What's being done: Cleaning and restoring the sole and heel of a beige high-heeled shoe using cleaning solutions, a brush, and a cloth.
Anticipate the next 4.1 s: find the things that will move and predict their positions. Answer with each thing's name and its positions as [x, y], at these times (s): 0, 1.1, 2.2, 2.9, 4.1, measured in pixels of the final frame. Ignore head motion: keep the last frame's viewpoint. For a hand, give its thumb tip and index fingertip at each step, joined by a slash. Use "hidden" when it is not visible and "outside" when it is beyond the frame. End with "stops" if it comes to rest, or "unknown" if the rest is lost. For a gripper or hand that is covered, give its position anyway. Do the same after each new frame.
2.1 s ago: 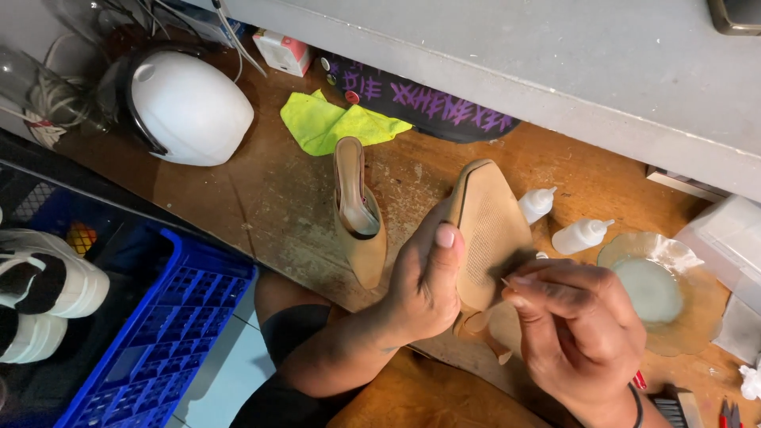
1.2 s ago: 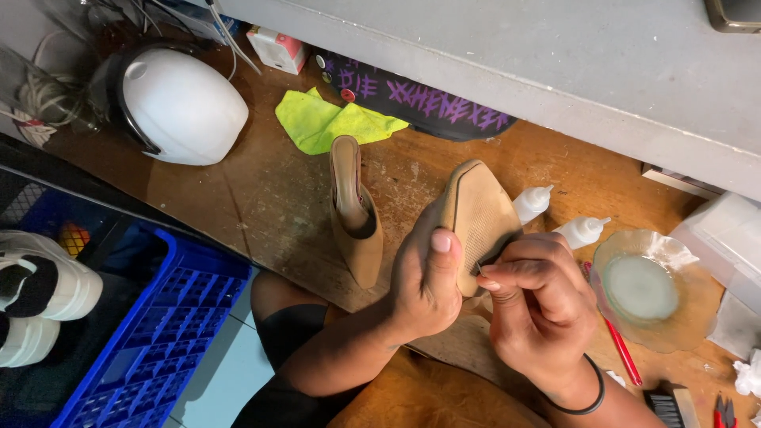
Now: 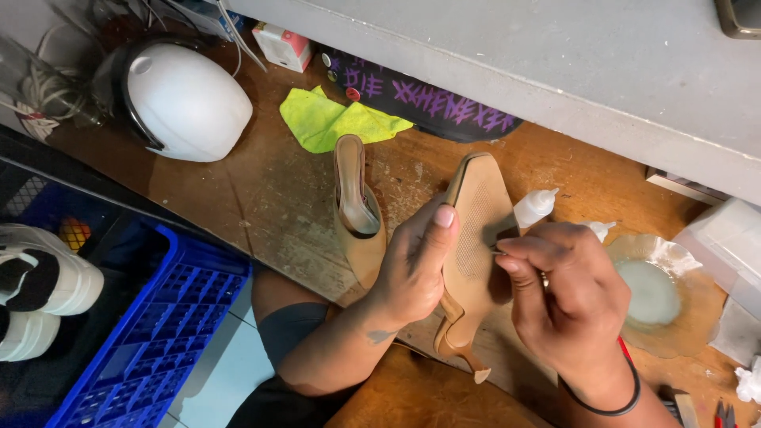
beige high-heeled mule: [478, 256] [451, 267] [492, 294] [477, 284] [473, 294]
thin metal pick tool: [496, 251] hidden hidden hidden [686, 355]
suede brush with white head and black handle: hidden [551, 292] [551, 292] [551, 292] [494, 290]
left hand: [446, 210]/[485, 208] [443, 240]/[447, 216] [477, 257]/[499, 251] [470, 282]/[478, 258] [455, 223]/[481, 233]
right hand: [512, 254]/[509, 247] [608, 342]/[608, 340] [754, 381]/[757, 383] unknown

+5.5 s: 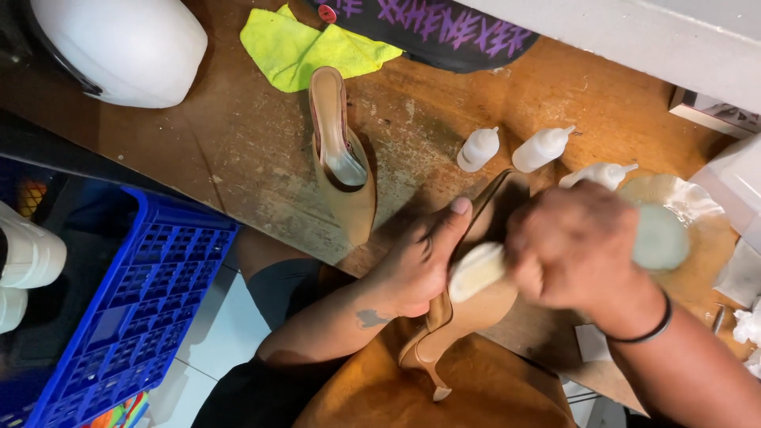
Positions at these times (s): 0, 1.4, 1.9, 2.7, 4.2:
beige high-heeled mule: [470, 291] [472, 272] [470, 295] [467, 306] [470, 306]
suede brush with white head and black handle: [487, 269] [498, 221] [485, 272] [487, 281] [493, 281]
left hand: [464, 202]/[510, 209] [452, 178]/[488, 190] [458, 193]/[473, 201] [465, 220]/[464, 249] [469, 209]/[470, 247]
right hand: [539, 220]/[548, 231] [515, 195]/[537, 204] [505, 216]/[523, 231] [493, 231]/[513, 237] [508, 238]/[533, 251]

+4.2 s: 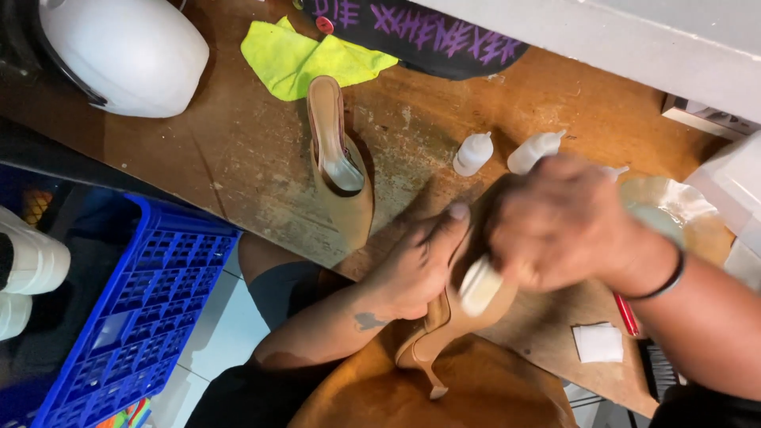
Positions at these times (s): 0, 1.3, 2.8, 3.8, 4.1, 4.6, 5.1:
beige high-heeled mule: [464, 307] [469, 274] [420, 247] [416, 262] stops
suede brush with white head and black handle: [485, 281] [582, 253] [567, 284] [564, 254] [570, 244] hidden hidden
small crumpled white wad: hidden hidden [516, 215] [516, 215] [516, 215] [508, 222] [499, 232]
left hand: [462, 212]/[463, 249] [433, 205]/[457, 239] [411, 208]/[416, 190] [411, 249]/[413, 212] [406, 247]/[404, 212] [401, 250]/[411, 206] [391, 280]/[415, 210]
right hand: [497, 238]/[523, 251] [625, 181]/[609, 201] [573, 312]/[573, 306] [574, 284]/[573, 277] [562, 268]/[564, 261] [505, 220]/[500, 206] [499, 236]/[495, 229]

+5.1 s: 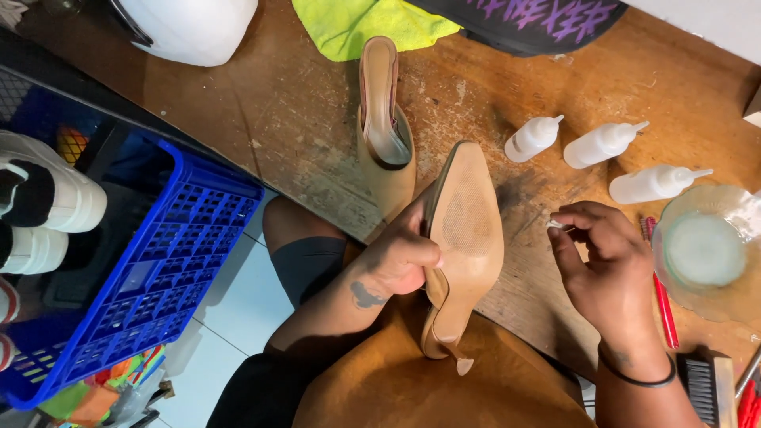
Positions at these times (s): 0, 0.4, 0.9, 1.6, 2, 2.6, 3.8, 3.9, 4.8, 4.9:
beige high-heeled mule: [464, 241] [459, 249] [452, 243] [481, 215] [483, 208] [360, 187] [450, 198] [452, 189] [457, 175] [458, 172]
small crumpled white wad: [554, 225] [564, 196] hidden hidden hidden [547, 153] [540, 163] [549, 156] stops
translucent plastic squeeze bottle: [531, 139] [531, 139] [530, 138] [543, 132] [548, 129] [486, 204] [497, 223] [500, 213] [505, 214] [506, 217]
left hand: [440, 261]/[472, 192] [444, 258]/[468, 186] [444, 253]/[462, 193] [452, 237]/[491, 139] [457, 234]/[495, 134] [324, 147]/[348, 124] [445, 142]/[460, 147] [443, 139]/[462, 141] [449, 134]/[466, 133] [449, 135]/[467, 129]
right hand: [556, 229]/[554, 222] [571, 204]/[565, 195] [558, 119]/[553, 116] [564, 123]/[555, 109] [562, 123]/[557, 110] [548, 163]/[552, 151] [555, 172]/[558, 152] [555, 169]/[556, 152] [567, 161]/[565, 145] [562, 165]/[559, 151]

